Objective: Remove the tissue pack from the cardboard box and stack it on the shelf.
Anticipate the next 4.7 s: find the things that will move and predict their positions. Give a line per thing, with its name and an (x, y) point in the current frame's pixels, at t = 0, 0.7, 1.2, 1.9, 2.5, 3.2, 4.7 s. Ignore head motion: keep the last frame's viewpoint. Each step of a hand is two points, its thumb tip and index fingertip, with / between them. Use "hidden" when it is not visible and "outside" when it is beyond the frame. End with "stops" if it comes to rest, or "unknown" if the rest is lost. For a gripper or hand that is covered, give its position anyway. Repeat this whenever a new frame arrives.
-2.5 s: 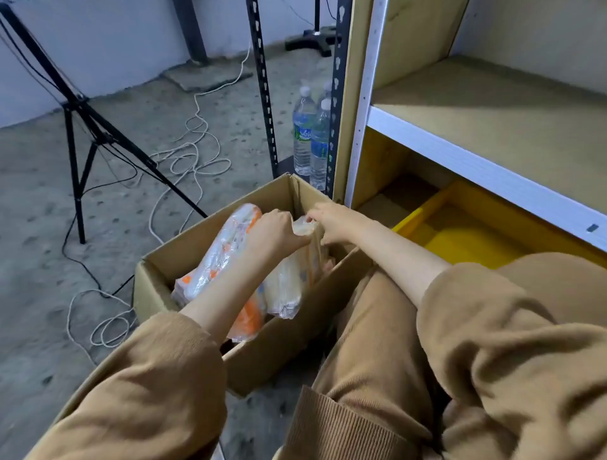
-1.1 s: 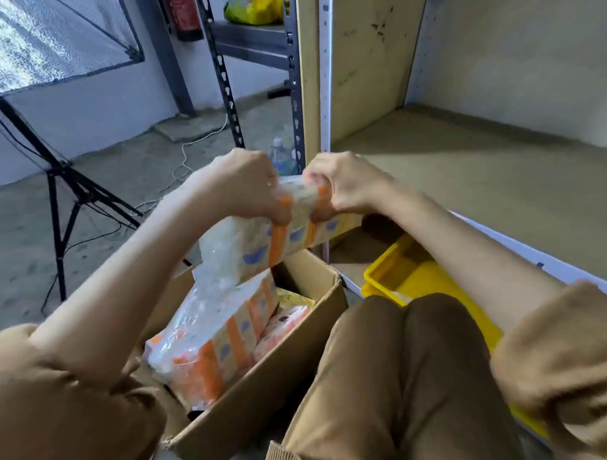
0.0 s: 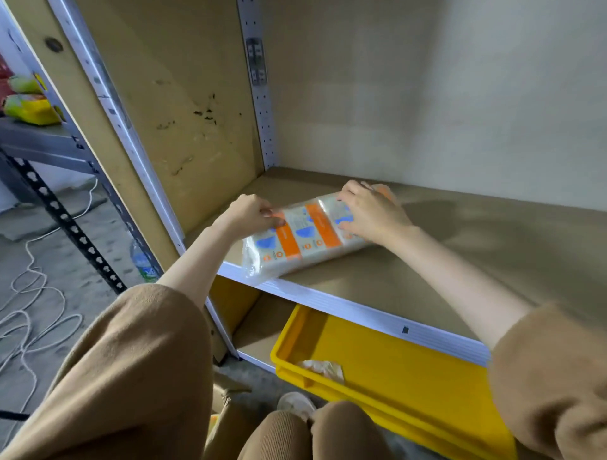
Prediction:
white tissue multipack with orange stripes: (318, 230) (296, 209) (261, 180) (256, 180) (261, 186) stops
left hand: (285, 222)/(271, 224) (290, 232)/(270, 202) (265, 199)/(243, 180) (264, 195)/(235, 177) (242, 237)/(237, 222) outside outside
right hand: (340, 220)/(339, 197) (322, 252)/(338, 242) (303, 228)/(317, 223) (305, 228)/(317, 224) (279, 263)/(285, 258) outside/(124, 441) (85, 457)/(66, 413)

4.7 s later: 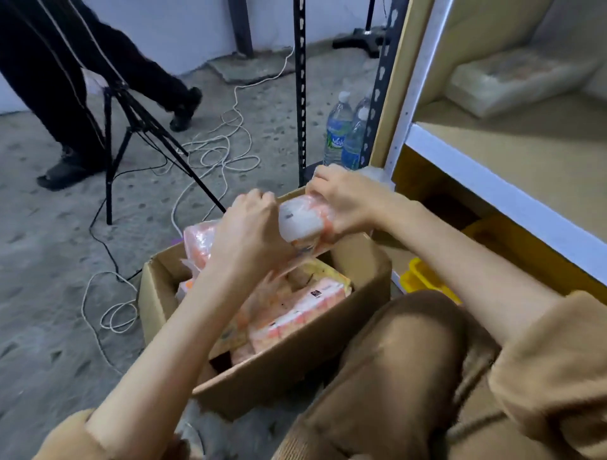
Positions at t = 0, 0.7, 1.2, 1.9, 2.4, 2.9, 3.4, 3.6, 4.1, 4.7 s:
white tissue multipack with orange end: (299, 226) (575, 168) (537, 156) (529, 140) (556, 28) (513, 47) (519, 48) (518, 50) (535, 44) (523, 46)
left hand: (302, 246)/(272, 210) outside (596, 119)/(552, 95) (524, 149)/(536, 107) (588, 0)/outside (536, 60)/(535, 29) (537, 56)/(539, 26) (534, 58)/(538, 26) (553, 49)/(550, 18) (341, 230)/(342, 212)
right hand: (320, 231)/(312, 197) outside outside (559, 176)/(593, 164) (549, 149)/(564, 152) (540, 151)/(563, 147) (547, 150)/(561, 152) (547, 150)/(561, 152) (554, 157)/(553, 160) (364, 224)/(362, 211)

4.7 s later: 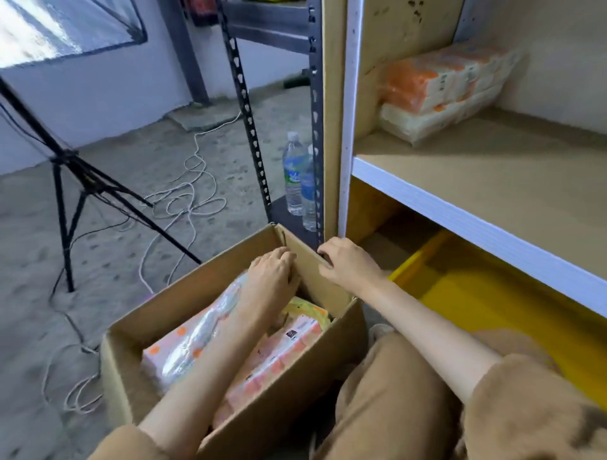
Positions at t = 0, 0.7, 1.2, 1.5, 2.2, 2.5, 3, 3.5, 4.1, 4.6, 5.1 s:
loose white and orange tissue multipack: (207, 332) (212, 321) (222, 285) (301, 213) (568, 175) (549, 162) (522, 154) (538, 126) (492, 13) (460, 32) (501, 12)
left hand: (298, 271)/(297, 252) (227, 347)/(193, 314) (233, 305)/(213, 265) (304, 233)/(285, 176) (551, 181)/(551, 127) (533, 162)/(497, 132) (477, 131)/(455, 135) (495, 151)/(488, 118) (474, 23)/(452, 12) (455, 57)/(433, 42) (470, 40)/(462, 23)
right hand: (320, 260)/(318, 247) (233, 330)/(207, 306) (251, 290)/(233, 258) (324, 224)/(302, 177) (570, 187)/(558, 136) (557, 159)/(553, 120) (513, 213)/(522, 212) (487, 194)/(513, 177) (466, 171)/(498, 155) (466, 170)/(497, 154) (476, 172)/(490, 167)

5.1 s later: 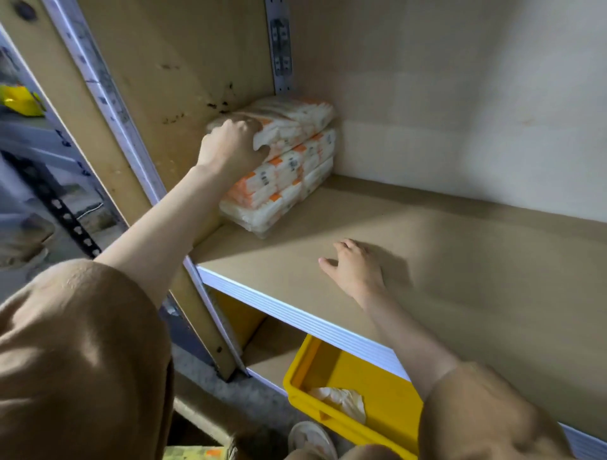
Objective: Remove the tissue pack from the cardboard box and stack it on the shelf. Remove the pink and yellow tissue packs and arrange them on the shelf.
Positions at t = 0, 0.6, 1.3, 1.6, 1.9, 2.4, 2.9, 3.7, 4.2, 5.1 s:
pink tissue pack with orange dots: hidden hidden outside outside outside outside outside outside outside (374, 311)
left hand: (266, 145)/(257, 127) (153, 392)/(161, 369) outside outside outside outside outside outside outside (352, 264)/(337, 204)
right hand: (322, 258)/(337, 245) (218, 372)/(218, 352) outside outside outside outside outside outside outside/(136, 412) (560, 295)/outside

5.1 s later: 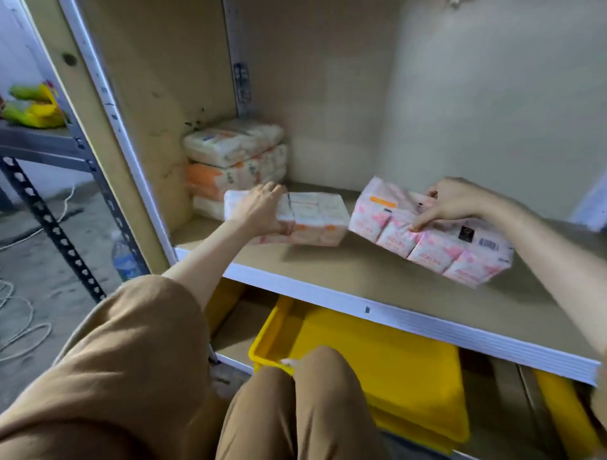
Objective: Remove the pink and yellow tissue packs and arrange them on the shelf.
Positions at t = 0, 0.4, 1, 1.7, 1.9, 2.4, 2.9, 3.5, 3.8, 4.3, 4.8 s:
pink tissue pack with orange dots: (286, 218) (297, 229) (296, 226) (296, 224) (295, 224) (295, 224) (299, 213) (312, 181) stops
pink tissue pack: (430, 232) (435, 248) (433, 245) (426, 206) (410, 199) (423, 237) (421, 230) (394, 193) (392, 188) (389, 187) (393, 191)
left hand: (292, 229)/(282, 190) (296, 240)/(294, 200) (292, 236)/(296, 205) (292, 233)/(297, 203) (293, 234)/(297, 204) (293, 232)/(297, 203) (295, 227)/(292, 205) (303, 184)/(307, 170) (305, 181)/(307, 166) (307, 183)/(310, 164) (256, 247)/(254, 235)
right hand: (405, 231)/(432, 217) (417, 253)/(429, 238) (377, 236)/(364, 234) (403, 173)/(393, 169) (443, 173)/(455, 156) (470, 249)/(488, 239) (427, 246)/(426, 225) (402, 200)/(399, 185) (398, 194)/(397, 178) (391, 189)/(394, 178) (266, 253)/(265, 239)

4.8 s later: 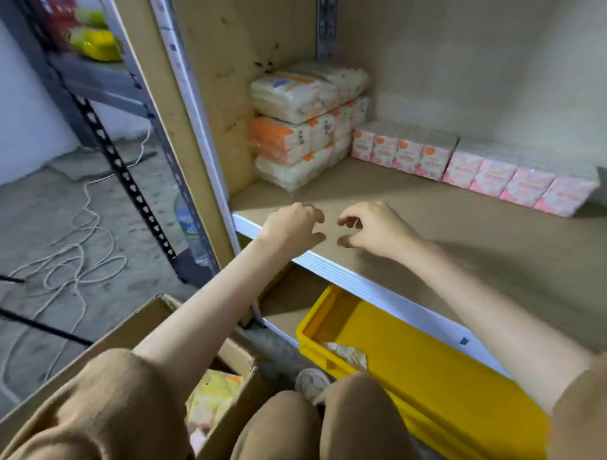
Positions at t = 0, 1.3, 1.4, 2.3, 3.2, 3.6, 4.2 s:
yellow tissue pack with white top: hidden outside outside outside (252, 263) (361, 226) (386, 221)
yellow tissue pack: (213, 398) (180, 399) (182, 399) (153, 391) (457, 252) outside outside
left hand: (324, 232)/(322, 214) outside/(108, 456) outside/(109, 455) outside (272, 290)/(260, 224) (376, 255)/(373, 189) (396, 243)/(404, 188)
right hand: (336, 241)/(336, 222) (191, 413)/(205, 376) (187, 421)/(202, 373) (150, 398)/(165, 367) (439, 259)/(447, 229) (588, 311)/(595, 259) (572, 279)/(572, 223)

